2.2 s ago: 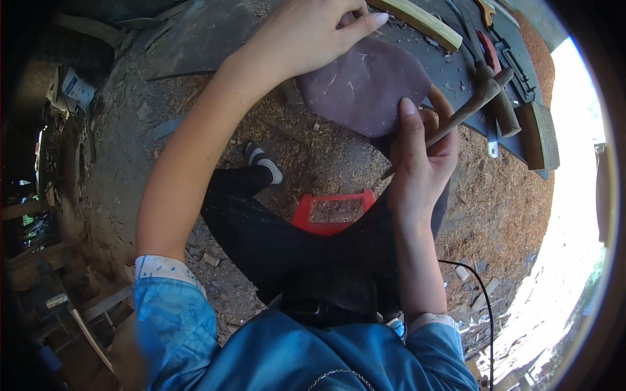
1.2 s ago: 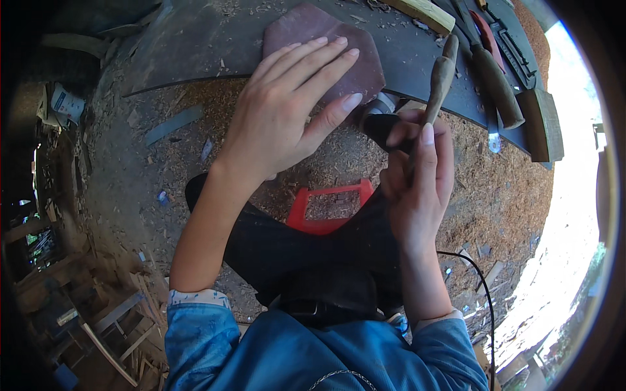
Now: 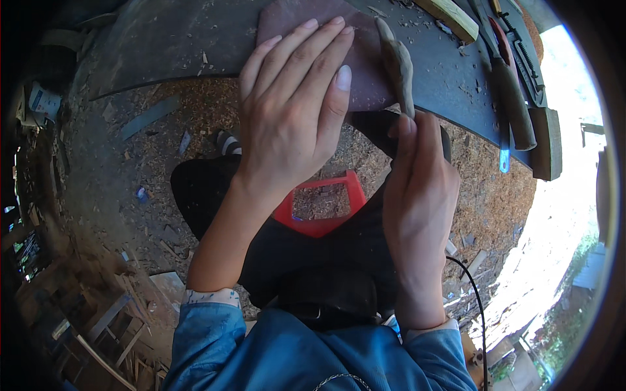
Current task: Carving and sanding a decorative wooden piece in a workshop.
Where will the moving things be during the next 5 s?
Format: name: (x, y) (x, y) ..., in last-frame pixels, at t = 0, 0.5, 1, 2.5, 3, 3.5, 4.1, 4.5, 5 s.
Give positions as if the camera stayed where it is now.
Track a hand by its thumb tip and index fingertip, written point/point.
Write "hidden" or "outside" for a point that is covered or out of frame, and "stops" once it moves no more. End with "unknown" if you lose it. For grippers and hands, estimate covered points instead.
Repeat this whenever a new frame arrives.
maroon sandpaper sheet: (328, 54) (334, 29) (334, 40) (354, 47) (356, 64) (360, 64) (336, 55) (327, 49) (329, 53)
carved wooden hairpin with spiral head: (404, 88) (421, 102) (440, 149) (430, 164) (409, 140) (397, 138) (331, 137) (317, 134) (318, 151)
left hand: (349, 78)/(353, 38) (361, 84)/(366, 44) (370, 78)/(370, 36) (434, 98)/(448, 63) (391, 108)/(408, 75) (354, 76)/(370, 51) (323, 95)/(345, 51) (324, 90)/(335, 47) (325, 97)/(336, 52)
right hand: (404, 128)/(407, 131) (401, 135)/(406, 130) (436, 189)/(439, 185) (412, 200)/(421, 180) (387, 165)/(386, 149) (370, 150)/(392, 125) (327, 148)/(339, 139) (328, 143)/(329, 142) (314, 157)/(314, 150)

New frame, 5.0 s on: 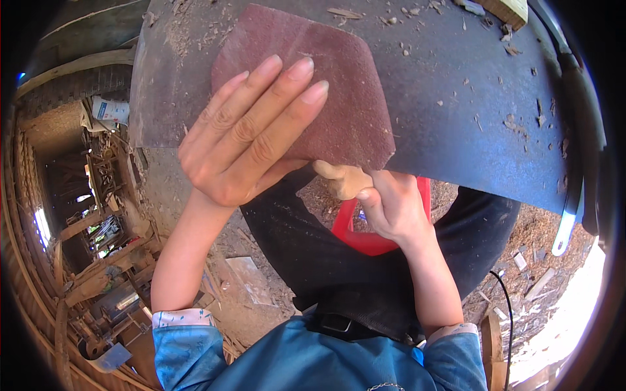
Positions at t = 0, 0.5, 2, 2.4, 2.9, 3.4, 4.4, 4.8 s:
carved wooden hairpin with spiral head: (349, 181) (360, 186) (333, 189) (382, 197) (348, 180) (336, 184) (396, 244) (407, 237)
left hand: (319, 145)/(320, 86) (318, 145)/(309, 82) (298, 122)/(319, 77) (319, 136)/(324, 84) (315, 134)/(315, 78) (328, 147)/(315, 78) (337, 135)/(327, 74) (339, 131)/(352, 82)
right hand: (342, 191)/(348, 178) (349, 198)/(350, 189) (341, 204)/(323, 182) (350, 209)/(346, 180) (317, 196)/(310, 179) (326, 211)/(315, 179) (436, 232)/(361, 361) (438, 238)/(374, 302)

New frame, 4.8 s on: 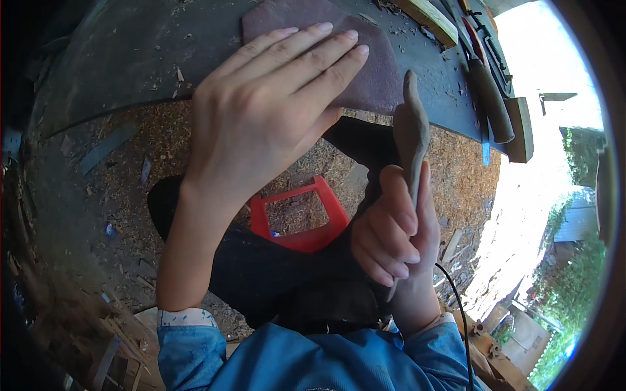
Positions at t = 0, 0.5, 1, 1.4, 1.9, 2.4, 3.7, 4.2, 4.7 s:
maroon sandpaper sheet: (328, 54) (336, 48) (324, 36) (326, 30) (322, 33) (309, 30) (299, 27) (317, 35) (324, 26)
carved wooden hairpin with spiral head: (413, 161) (449, 101) (407, 62) (393, 56) (417, 72) (433, 158) (395, 163) (386, 172) (401, 172)
left hand: (325, 101)/(371, 56) (344, 88)/(342, 45) (343, 86)/(343, 40) (358, 89)/(341, 45) (347, 81)/(340, 33) (338, 76)/(335, 33) (332, 69)/(326, 28) (343, 67)/(333, 29) (364, 76)/(339, 38)
right hand: (427, 160)/(412, 219) (449, 130)/(455, 112) (413, 60)/(425, 58) (405, 62)/(419, 69) (377, 40)/(392, 39) (346, 1)/outside (368, 37)/(389, 48) (392, 57)/(412, 86) (412, 75)/(425, 100)

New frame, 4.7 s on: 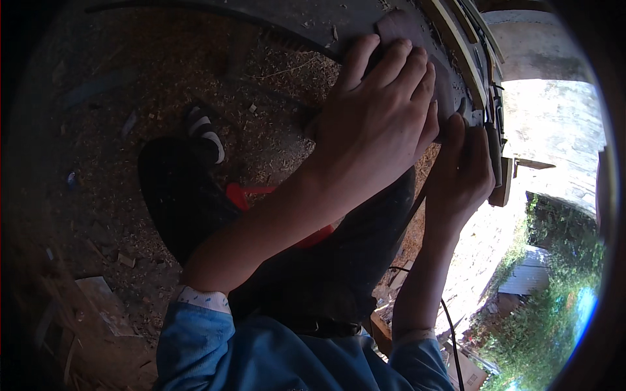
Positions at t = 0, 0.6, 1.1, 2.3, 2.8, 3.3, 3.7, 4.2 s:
maroon sandpaper sheet: (421, 59) (423, 60) (421, 60) (422, 75) (423, 66) stops
carved wooden hairpin with spiral head: (425, 186) (423, 183) (420, 190) (422, 203) (440, 218) (452, 229) (451, 219) (447, 226)
left hand: (432, 107)/(424, 72) (435, 117)/(430, 76) (438, 117)/(433, 77) (428, 98)/(425, 68) (449, 178)/(460, 149) (431, 276)/(417, 265) (423, 270)/(413, 261) (422, 259)/(414, 249)
right hand: (458, 119)/(457, 139) (457, 117)/(456, 132) (452, 124)/(450, 136) (456, 177)/(429, 177) (481, 185)/(458, 173) (490, 195)/(456, 181) (476, 223)/(448, 205) (453, 237)/(449, 223)

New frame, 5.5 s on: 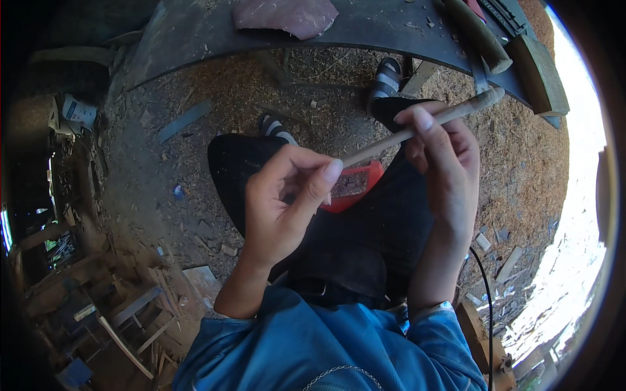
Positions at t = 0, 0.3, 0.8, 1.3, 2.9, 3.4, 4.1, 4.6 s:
carved wooden hairpin with spiral head: (406, 134) (408, 126) (382, 139) (364, 126) (217, 41) (145, 47) (111, 210) (134, 342)
left hand: (336, 170)/(335, 168) (336, 168)/(332, 161) (299, 169)/(292, 156) (251, 154)/(246, 141) (234, 63)/(252, 38) (146, 70)/(152, 44) (123, 229)/(100, 206) (148, 342)/(129, 340)
right hand: (428, 115)/(407, 113) (360, 152)/(356, 143) (428, 132)/(412, 128) (464, 122)/(437, 116) (368, 108)/(360, 117) (362, 118)/(366, 112) (339, 127)/(347, 117) (274, 193)/(272, 172)

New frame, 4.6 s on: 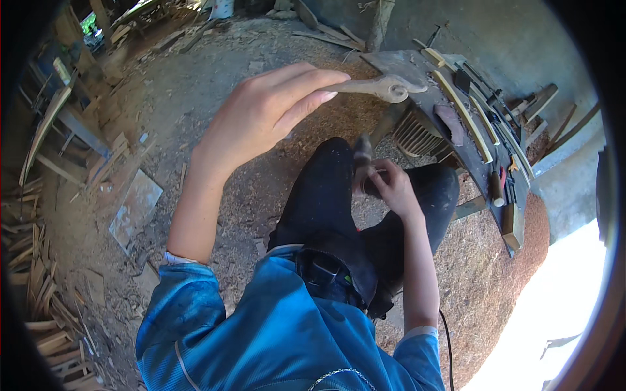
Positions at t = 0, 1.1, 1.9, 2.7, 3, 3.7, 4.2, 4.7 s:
carved wooden hairpin with spiral head: (362, 87) (393, 106) (398, 93) (401, 106) (403, 122) (417, 139) (428, 146) (457, 165)
wooden-handled carving knife: (495, 183) (495, 183) (495, 183) (495, 183) (495, 183) (494, 184) (487, 153) (487, 153)
left hand: (329, 99)/(344, 79) (383, 110)/(389, 100) (401, 102)/(400, 108) (406, 108)/(404, 119) (407, 125)/(409, 134) (418, 141)/(416, 147) (431, 149)/(427, 153) (458, 167)/(454, 171)
right hand: (375, 173)/(379, 166) (403, 140)/(405, 133) (504, 169)/(506, 165) (559, 190)/(564, 186) unknown

